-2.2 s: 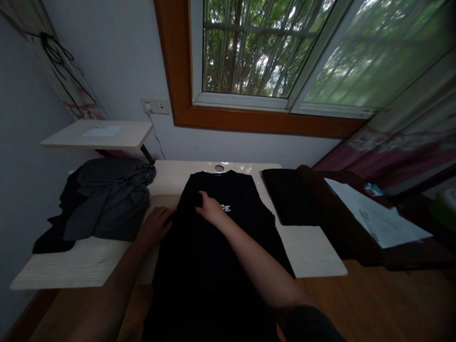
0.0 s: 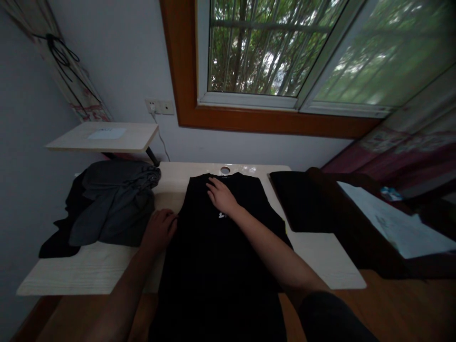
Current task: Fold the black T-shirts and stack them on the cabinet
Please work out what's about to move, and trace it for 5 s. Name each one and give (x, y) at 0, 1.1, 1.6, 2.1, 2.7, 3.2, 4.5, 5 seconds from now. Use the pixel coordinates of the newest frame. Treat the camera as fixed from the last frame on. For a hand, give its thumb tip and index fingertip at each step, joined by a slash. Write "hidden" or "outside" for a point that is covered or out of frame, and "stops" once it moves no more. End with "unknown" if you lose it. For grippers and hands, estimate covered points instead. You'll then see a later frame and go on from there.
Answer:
left hand: (175, 221)/(178, 217) (210, 196)/(204, 184) (212, 197)/(213, 187) (213, 191)/(211, 180) (212, 198)/(212, 186) (198, 224)/(201, 208) (175, 220)/(172, 212) (177, 217)/(174, 219)
right hand: (209, 192)/(206, 184) (254, 204)/(255, 192) (236, 194)/(238, 184) (238, 186)/(240, 176) (252, 205)/(250, 193) (255, 214)/(255, 200) (272, 214)/(271, 207) (271, 210)/(269, 202)

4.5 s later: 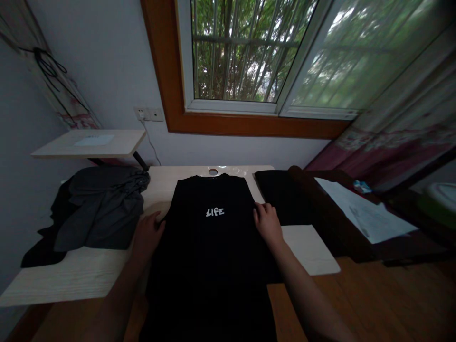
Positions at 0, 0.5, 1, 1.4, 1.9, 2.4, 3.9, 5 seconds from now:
black sleeveless T-shirt with white LIFE print: (213, 230) (213, 230) (203, 227) (204, 222) stops
left hand: (164, 222)/(161, 214) (165, 218)/(162, 220) (154, 212)/(152, 213) (159, 200)/(158, 201) (165, 190)/(165, 188) (194, 196)/(194, 186) (197, 212)/(197, 200) (185, 225)/(188, 212)
right hand: (256, 210)/(255, 204) (255, 207)/(253, 200) (244, 201)/(241, 194) (243, 192)/(240, 186) (245, 184)/(242, 180) (220, 191)/(222, 182) (212, 203)/(215, 192) (203, 214)/(204, 202)

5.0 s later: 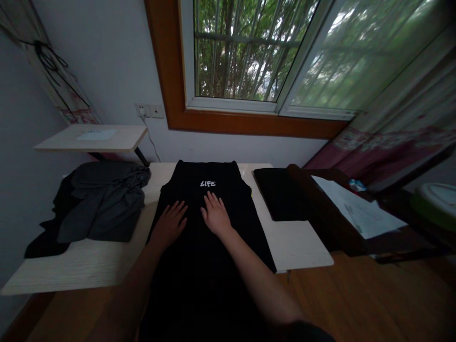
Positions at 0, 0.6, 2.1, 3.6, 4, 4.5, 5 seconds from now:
left hand: (186, 219)/(189, 207) (184, 220)/(188, 207) (159, 226)/(163, 216) (158, 227)/(162, 217) (157, 227)/(162, 217) (152, 230)/(161, 220) (153, 229)/(161, 220)
right hand: (203, 209)/(205, 197) (214, 217)/(218, 203) (255, 214)/(255, 206) (255, 214)/(256, 205) (259, 216)/(258, 206) (254, 201)/(251, 197) (252, 199)/(251, 197)

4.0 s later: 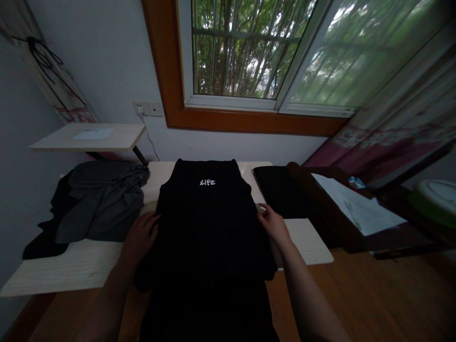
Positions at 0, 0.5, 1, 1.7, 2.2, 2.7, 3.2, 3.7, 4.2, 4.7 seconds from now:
left hand: (157, 226)/(161, 217) (152, 229)/(161, 219) (153, 229)/(161, 219) (153, 229)/(161, 219) (154, 229)/(162, 219) (188, 209)/(190, 197) (182, 212)/(184, 201) (174, 199)/(174, 190) (173, 195)/(172, 186) (172, 195)/(171, 186)
right hand: (259, 214)/(258, 204) (254, 199)/(251, 196) (252, 197)/(251, 196) (255, 198)/(257, 197) (251, 193)/(250, 189) (230, 198)/(232, 189) (242, 202)/(243, 193) (243, 192)/(244, 182) (241, 192)/(244, 183) (244, 190)/(244, 191)

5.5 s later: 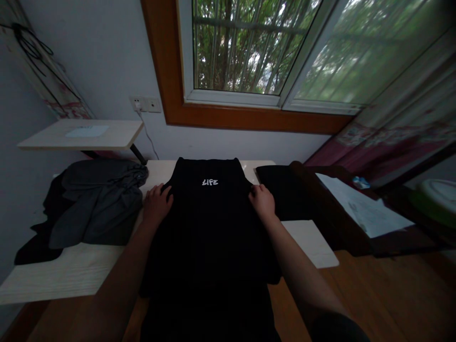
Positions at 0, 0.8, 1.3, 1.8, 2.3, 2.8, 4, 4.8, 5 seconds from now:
right hand: (252, 193)/(252, 188) (232, 184)/(233, 184) (230, 181)/(230, 182) (251, 188)/(250, 183) (252, 187)/(250, 181) (230, 183)/(233, 174) (245, 198)/(248, 188) (249, 193)/(250, 184) (249, 192)/(250, 184)

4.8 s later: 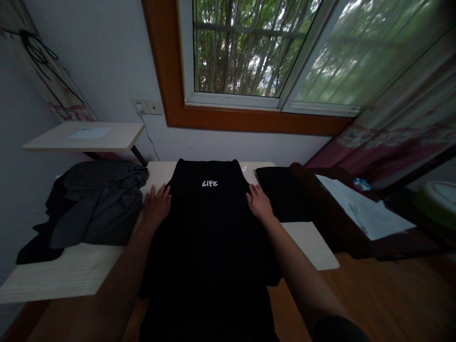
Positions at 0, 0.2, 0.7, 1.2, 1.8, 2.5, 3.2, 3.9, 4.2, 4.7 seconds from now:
left hand: (170, 197)/(170, 188) (170, 195)/(169, 186) (169, 196)/(169, 187) (169, 205)/(168, 194) (169, 217)/(170, 207) (168, 217)/(171, 208) (168, 216)/(172, 208) (181, 219)/(187, 213) (216, 230)/(219, 217) (216, 246)/(227, 227)
right hand: (248, 194)/(249, 186) (249, 193)/(250, 185) (249, 193)/(249, 185) (254, 200)/(252, 191) (257, 217)/(258, 204) (219, 222)/(212, 212) (227, 236)/(229, 239) (236, 194)/(233, 192) (228, 182)/(223, 179) (236, 184)/(238, 183)

